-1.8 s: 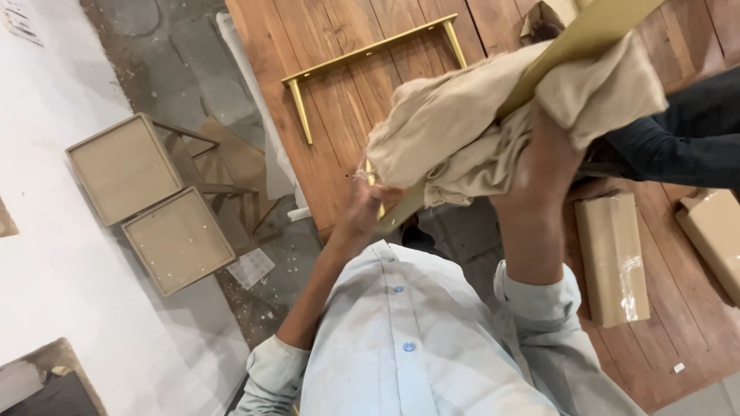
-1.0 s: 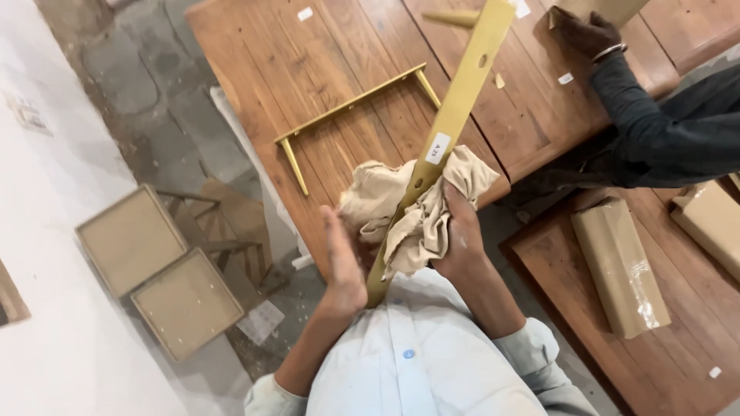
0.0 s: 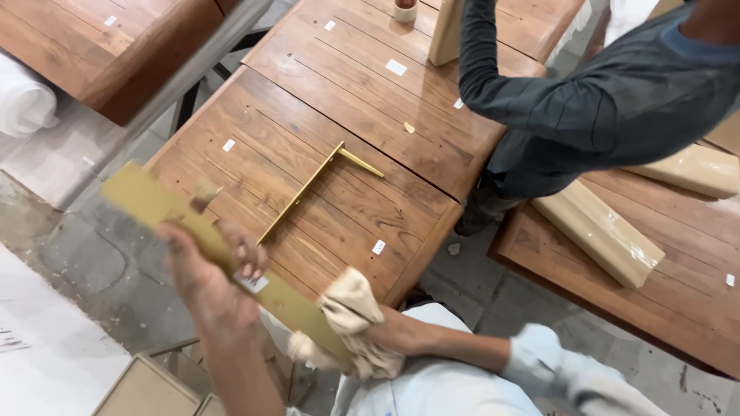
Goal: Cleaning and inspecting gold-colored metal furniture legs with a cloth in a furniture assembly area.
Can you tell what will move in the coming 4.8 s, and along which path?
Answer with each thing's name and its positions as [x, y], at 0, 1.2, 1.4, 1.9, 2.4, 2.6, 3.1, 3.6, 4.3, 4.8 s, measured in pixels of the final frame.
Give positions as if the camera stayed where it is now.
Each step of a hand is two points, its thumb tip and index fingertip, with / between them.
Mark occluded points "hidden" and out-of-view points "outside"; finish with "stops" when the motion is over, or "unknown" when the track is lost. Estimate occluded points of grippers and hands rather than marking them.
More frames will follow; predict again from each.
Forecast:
gold metal two-legged furniture bracket: [257, 281] [282, 331] [293, 332] [273, 316] [339, 363] [323, 351] [293, 338] [330, 354] [313, 324] [359, 285]
beige cloth rag: [353, 324] [430, 225] [400, 221] [303, 222] [427, 333] [431, 292] [436, 252] [446, 217] [431, 249] [385, 207]
left hand: [153, 232]/[214, 216] [195, 325]/[178, 296] [236, 328]/[183, 281] [303, 332]/[231, 279] [343, 373]/[285, 307] [328, 372]/[262, 304] [232, 322]/[175, 279] [237, 333]/[250, 321] [208, 334]/[224, 324] [274, 329]/[251, 353]
right hand: [345, 325]/[334, 309] [394, 212]/[368, 217] [419, 184]/[391, 190] [344, 238]/[334, 213] [404, 321]/[382, 321] [412, 289]/[392, 284] [461, 221]/[426, 224] [486, 178]/[455, 170] [416, 221]/[411, 234] [392, 193]/[394, 188]

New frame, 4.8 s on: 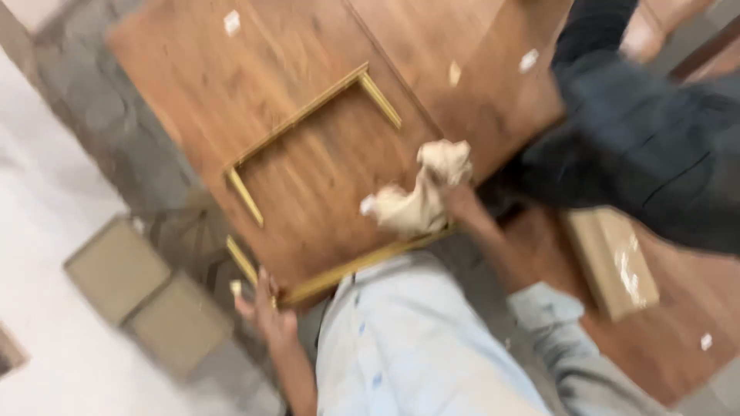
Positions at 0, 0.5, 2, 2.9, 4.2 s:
gold metal two-legged furniture bracket: [361, 263] [360, 237] [354, 222] [379, 205] [379, 205]
gold metal two-legged furniture bracket: [297, 118] [297, 118] [297, 118] [309, 120] [308, 141]
beige cloth rag: [419, 194] [435, 168] [468, 159] [474, 244] [244, 199]
left hand: [264, 278]/[238, 288] [296, 251]/[263, 253] [272, 225]/[236, 217] [256, 179]/[243, 182] [153, 307]/[157, 259]
right hand: [432, 184]/[436, 176] [424, 155]/[431, 149] [485, 149]/[496, 135] [514, 249]/[509, 225] [336, 203]/[297, 191]

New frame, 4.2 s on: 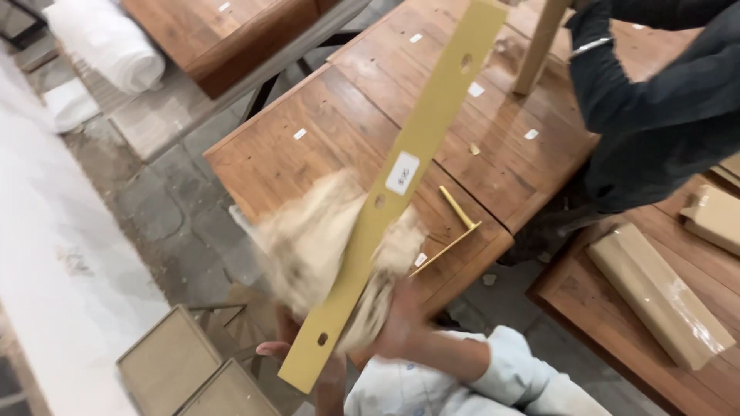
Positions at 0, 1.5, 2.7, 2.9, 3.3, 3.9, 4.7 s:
gold metal two-legged furniture bracket: [391, 196] [259, 280] [290, 296] [229, 305] [280, 296] [368, 308] [376, 260]
beige cloth rag: [335, 257] [437, 274] [500, 299] [553, 253] [350, 274] [446, 231] [581, 278]
left hand: [286, 347]/[277, 312] [237, 244]/[195, 197] [235, 263]/[218, 228] [246, 280]/[225, 254] [314, 306]/[308, 285] [368, 336]/[373, 320] [397, 277]/[396, 260]
right hand: [412, 249]/[378, 244] [476, 284]/[469, 280] [461, 233]/[446, 223] [460, 258]/[451, 239] [361, 305]/[357, 280] [441, 285]/[443, 252] [602, 262]/[593, 256]

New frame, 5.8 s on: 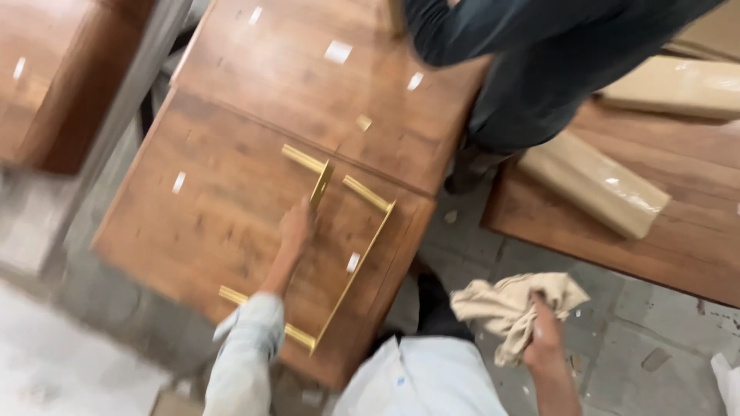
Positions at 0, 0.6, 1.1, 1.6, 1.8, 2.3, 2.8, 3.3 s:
gold metal two-legged furniture bracket: [298, 237] [293, 238] [286, 265] stops
beige cloth rag: [518, 307] [520, 295] [446, 266] [361, 305] [354, 315] [345, 340] [352, 356] [372, 341]
left hand: [315, 210]/[307, 203] [305, 212]/[297, 217] [341, 288]/[344, 289] [358, 328]/[333, 296] [318, 325]/[345, 305] [300, 340]/[343, 324] [332, 343]/[363, 340] [360, 320]/[362, 302]
right hand: [533, 290]/[524, 283] [535, 277]/[528, 271] [457, 270]/[452, 264] [367, 316]/[368, 303] [354, 336]/[351, 315] [346, 371]/[341, 345] [354, 388]/[344, 371] [376, 342]/[357, 334]

